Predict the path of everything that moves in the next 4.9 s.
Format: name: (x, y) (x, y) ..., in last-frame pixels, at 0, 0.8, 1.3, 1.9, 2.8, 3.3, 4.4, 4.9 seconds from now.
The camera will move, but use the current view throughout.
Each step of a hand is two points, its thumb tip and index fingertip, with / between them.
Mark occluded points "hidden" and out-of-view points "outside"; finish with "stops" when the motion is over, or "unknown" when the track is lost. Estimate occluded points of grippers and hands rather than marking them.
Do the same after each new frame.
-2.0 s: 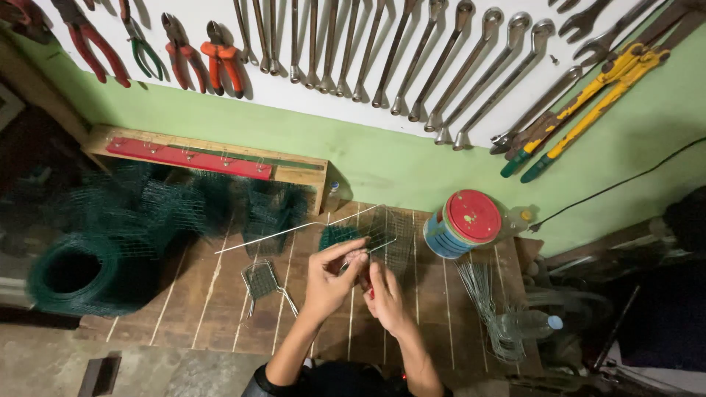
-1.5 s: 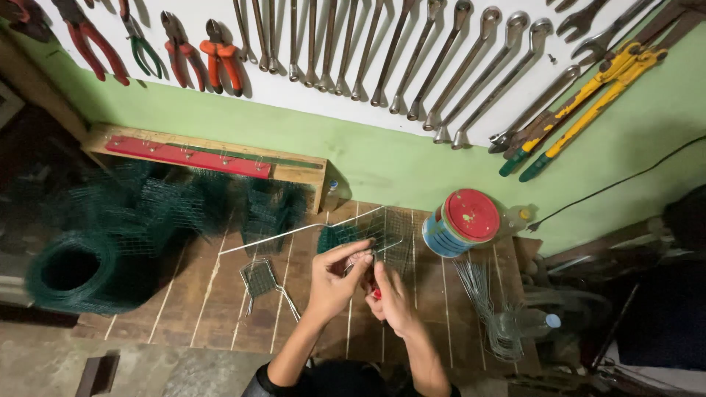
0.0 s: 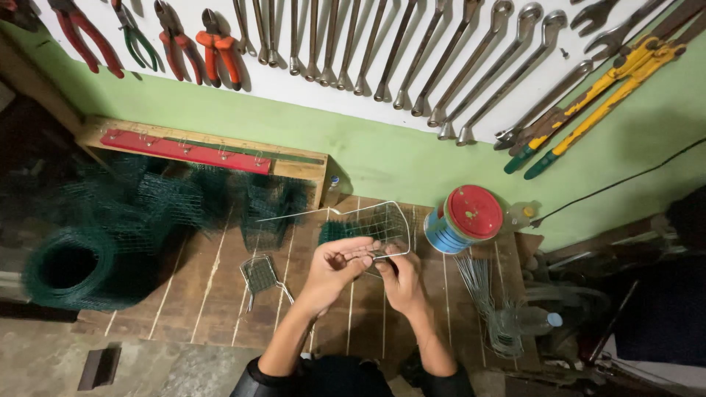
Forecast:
bent wire frame with mesh piece: (378, 230) (370, 226) (377, 233) (373, 229) (380, 251) (393, 240) (418, 250) (418, 251)
small red-handled pliers: (381, 268) (375, 264) hidden hidden (413, 269) (412, 270) (445, 275) (443, 278)
left hand: (367, 260)/(371, 241) (356, 255)/(361, 233) (361, 257)/(367, 236) (362, 256)/(360, 227) (351, 257)/(346, 228) (362, 260)/(365, 236) (400, 270)/(393, 252) (395, 269)/(392, 253)
right hand: (376, 261)/(378, 250) (370, 263)/(375, 247) (369, 264)/(373, 245) (372, 259)/(371, 255) (410, 250)/(402, 253) (396, 265)/(400, 248) (428, 273)/(433, 258) (426, 275)/(427, 265)

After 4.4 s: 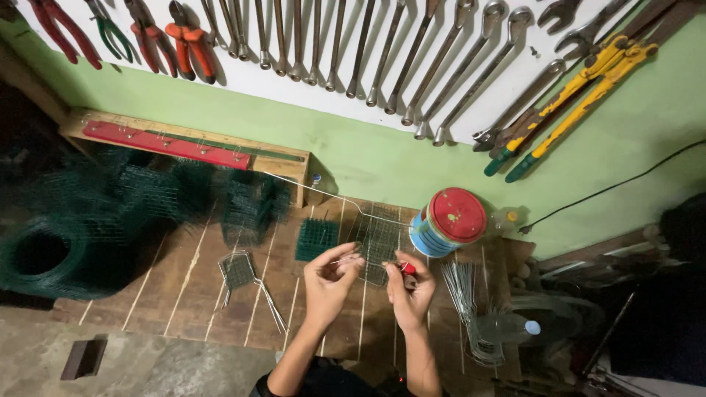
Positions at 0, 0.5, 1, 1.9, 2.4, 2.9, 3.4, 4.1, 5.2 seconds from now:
bent wire frame with mesh piece: (381, 244) (381, 246) (383, 246) (379, 247) (383, 246) (375, 244) (378, 243) (379, 247) (378, 267)
small red-handled pliers: (407, 270) (406, 273) (407, 270) (400, 283) (407, 277) (399, 282) (403, 282) (416, 279) (421, 281)
left hand: (360, 264)/(355, 245) (355, 263)/(354, 247) (362, 268)/(364, 252) (358, 263)/(355, 255) (373, 278)/(361, 256) (370, 272)/(350, 260) (373, 276)/(355, 257) (382, 274)/(362, 270) (358, 260)/(365, 234)
right hand: (391, 268)/(396, 253) (389, 270)/(391, 260) (392, 267)/(393, 260) (383, 272)/(381, 274) (390, 273)/(392, 255) (382, 275)/(385, 259) (385, 280)/(389, 260) (394, 277)/(427, 247) (409, 263)/(406, 270)

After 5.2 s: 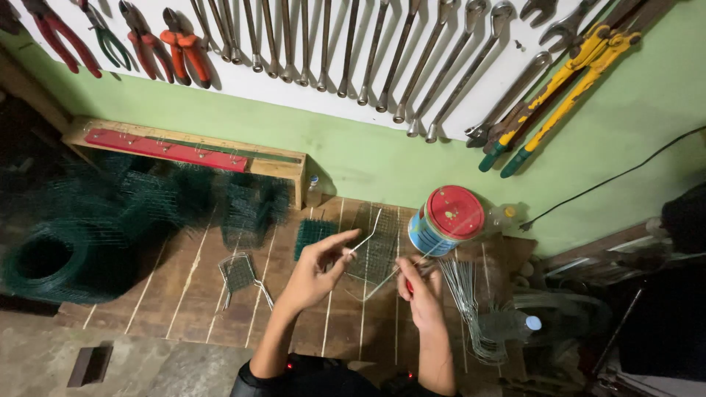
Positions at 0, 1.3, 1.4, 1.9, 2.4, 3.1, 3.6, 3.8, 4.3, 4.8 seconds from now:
bent wire frame with mesh piece: (371, 266) (330, 251) (324, 247) (334, 231) (331, 226) (339, 223) (339, 222) (337, 221) (338, 219) (334, 215)
small red-handled pliers: (414, 280) (378, 258) (378, 258) (376, 264) (366, 266) (362, 268) (366, 267) (364, 267) (367, 262) (360, 260)
left hand: (350, 259)/(357, 233) (321, 236)/(329, 227) (313, 232)/(320, 218) (312, 251)/(318, 226) (305, 258)/(307, 214) (311, 242)/(308, 211) (315, 245)/(310, 209) (313, 241)/(310, 210) (319, 244)/(321, 213) (316, 233)/(314, 209)
right hand: (402, 262)/(399, 269) (355, 257)/(361, 250) (359, 254)/(361, 249) (366, 248)/(367, 249) (351, 249)/(355, 256) (345, 252)/(352, 256) (349, 250)/(356, 255) (346, 250)/(354, 255) (352, 244)/(361, 249) (344, 243)/(351, 249)

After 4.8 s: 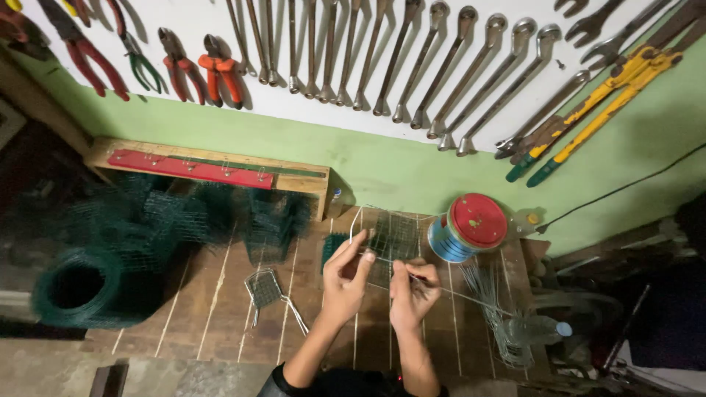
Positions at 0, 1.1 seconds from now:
left hand: (371, 257)/(366, 233) (353, 270)/(358, 249)

